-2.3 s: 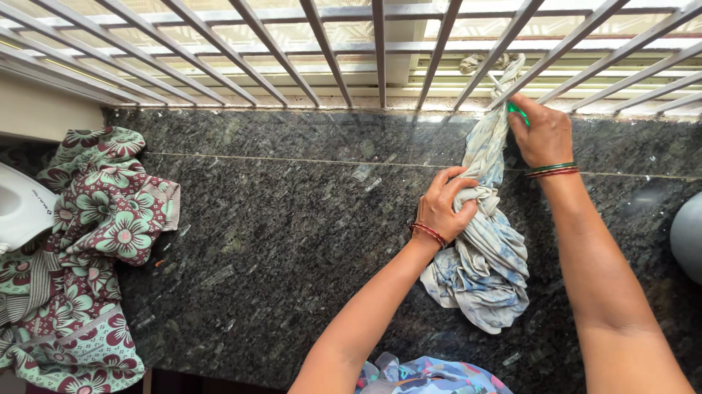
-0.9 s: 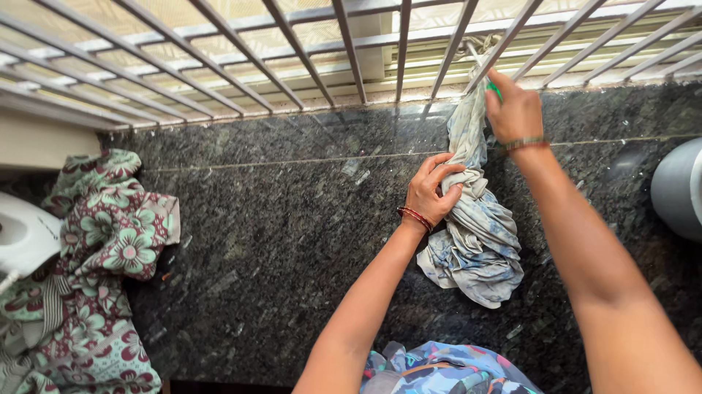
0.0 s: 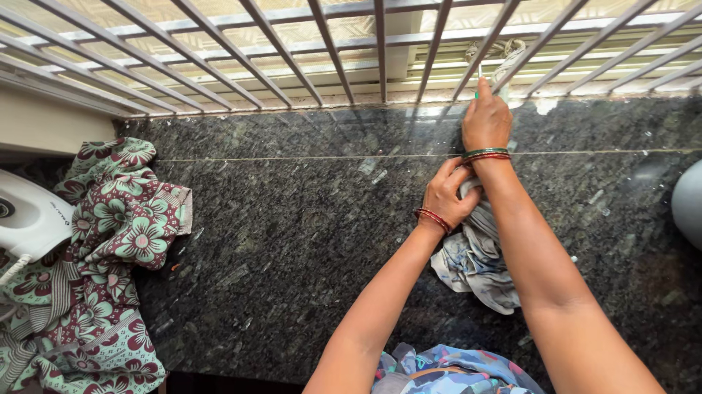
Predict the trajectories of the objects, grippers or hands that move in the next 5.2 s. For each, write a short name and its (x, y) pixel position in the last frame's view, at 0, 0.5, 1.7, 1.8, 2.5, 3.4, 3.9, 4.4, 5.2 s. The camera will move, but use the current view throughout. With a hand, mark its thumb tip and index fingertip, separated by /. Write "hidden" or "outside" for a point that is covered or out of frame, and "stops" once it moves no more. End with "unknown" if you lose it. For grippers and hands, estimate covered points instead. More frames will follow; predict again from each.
green-handled screwdriver: (478, 92) (462, 86) (487, 88) (469, 84) (469, 84) (497, 120) (458, 81) hidden hidden
white and blue rag: (478, 230) (489, 219) (490, 220) (490, 221) (491, 218) (495, 216) (492, 219) (491, 216) (484, 211)
right hand: (475, 100)/(483, 78) (465, 94)/(461, 76) (484, 93)/(484, 77) (471, 88)/(469, 72) (470, 89)/(470, 82) (501, 128)/(502, 109) (460, 92)/(462, 88) (448, 83)/(451, 83) (451, 78)/(461, 80)

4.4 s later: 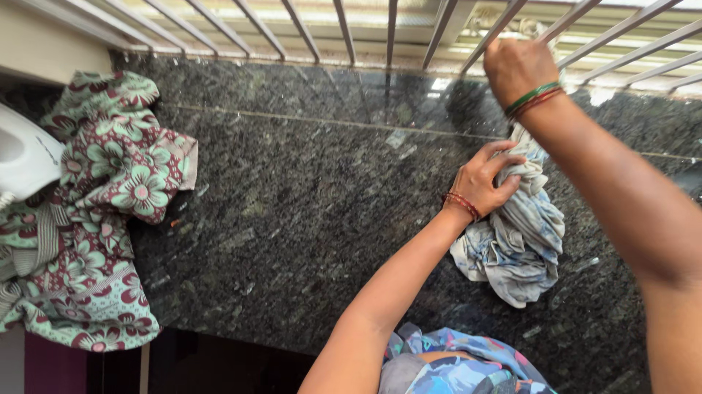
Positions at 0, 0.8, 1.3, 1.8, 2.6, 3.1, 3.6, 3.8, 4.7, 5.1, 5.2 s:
green-handled screwdriver: hidden hidden (496, 43) (501, 45) (510, 47) (511, 44) (511, 40) (511, 39) (543, 76) (560, 95) (564, 101)
white and blue rag: (522, 210) (514, 204) (522, 209) (524, 210) (526, 204) (521, 205) (516, 201) (519, 200) (540, 217) (550, 221) (548, 218)
left hand: (516, 177)/(521, 160) (513, 173)/(516, 157) (519, 177)/(523, 160) (519, 175)/(524, 160) (523, 174)/(528, 157) (522, 177)/(525, 158) (521, 171)/(524, 157) (522, 172)/(525, 157) (531, 175)/(536, 157) stops
right hand: (502, 57)/(505, 57) (506, 52)/(516, 56) (514, 58)/(512, 55) (518, 59)/(514, 52) (514, 58)/(517, 43) (511, 61)/(518, 59) (512, 55)/(523, 56) (513, 51)/(521, 50) (488, 62)/(492, 57) (525, 88)/(524, 73) (580, 123)/(570, 97)

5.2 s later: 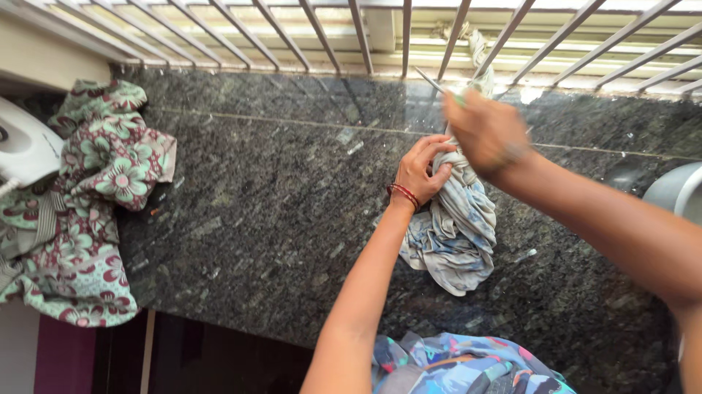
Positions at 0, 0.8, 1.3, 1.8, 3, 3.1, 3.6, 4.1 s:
green-handled screwdriver: (452, 96) (492, 60) (529, 98) (450, 61) (467, 66) (469, 66) (518, 73) (503, 61)
white and blue rag: (462, 201) (457, 195) (449, 191) (446, 192) (449, 191) (447, 191) (455, 198) (471, 204)
left hand: (448, 165)/(451, 149) (443, 164)/(448, 146) (438, 161)/(444, 143) (437, 160)/(443, 143) (443, 162)/(447, 143) (442, 162)/(446, 143) (457, 170)/(454, 132) (486, 170)/(490, 130)
right hand: (467, 114)/(456, 93) (497, 72)/(497, 60) (523, 115)/(527, 92) (455, 71)/(457, 63) (463, 78)/(472, 76) (475, 85)/(478, 78) (524, 90)/(521, 70) (508, 71)/(510, 68)

